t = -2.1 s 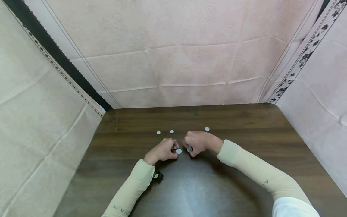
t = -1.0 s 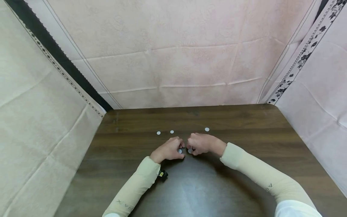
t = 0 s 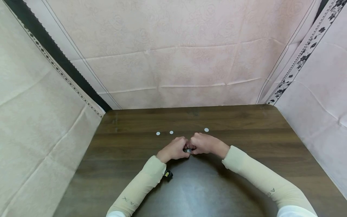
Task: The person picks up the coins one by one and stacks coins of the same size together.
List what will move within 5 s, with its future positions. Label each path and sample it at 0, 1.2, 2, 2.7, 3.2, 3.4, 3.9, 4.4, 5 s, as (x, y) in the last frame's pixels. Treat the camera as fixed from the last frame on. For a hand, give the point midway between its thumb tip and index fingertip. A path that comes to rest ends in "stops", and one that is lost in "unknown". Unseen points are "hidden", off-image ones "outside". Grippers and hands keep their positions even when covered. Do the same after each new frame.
medium silver coin: (207, 130) (207, 130) (206, 130) (204, 130) (204, 135) (202, 137) (197, 143) (194, 149) (192, 151)
right hand: (194, 151) (205, 131) (207, 129) (204, 132) (202, 137) (201, 139) (196, 144) (192, 150) (191, 152)

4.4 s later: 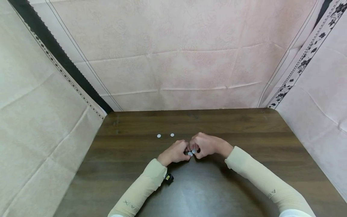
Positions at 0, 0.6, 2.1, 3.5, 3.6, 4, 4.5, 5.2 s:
left hand: (188, 155) (187, 155) (187, 155) (187, 154) (187, 154) (177, 145) (161, 135) (158, 135)

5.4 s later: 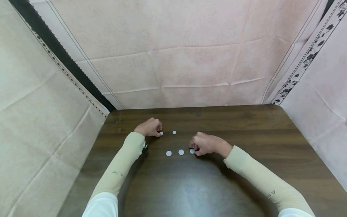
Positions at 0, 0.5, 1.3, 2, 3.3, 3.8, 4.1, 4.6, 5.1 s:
small silver coin: (161, 133) (161, 134) (160, 138) (158, 150) (157, 153) stops
left hand: (160, 133) (159, 134) (158, 139) (156, 151) (155, 155) stops
right hand: (192, 152) (192, 152) (192, 152) (192, 152) (184, 138) (175, 133) stops

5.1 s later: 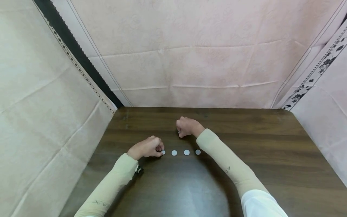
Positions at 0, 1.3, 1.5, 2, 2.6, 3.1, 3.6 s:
small silver coin: (179, 132) (177, 142) (174, 145) (167, 151) (164, 153) stops
right hand: (181, 134) (175, 143) (173, 146) (167, 152) (166, 154) stops

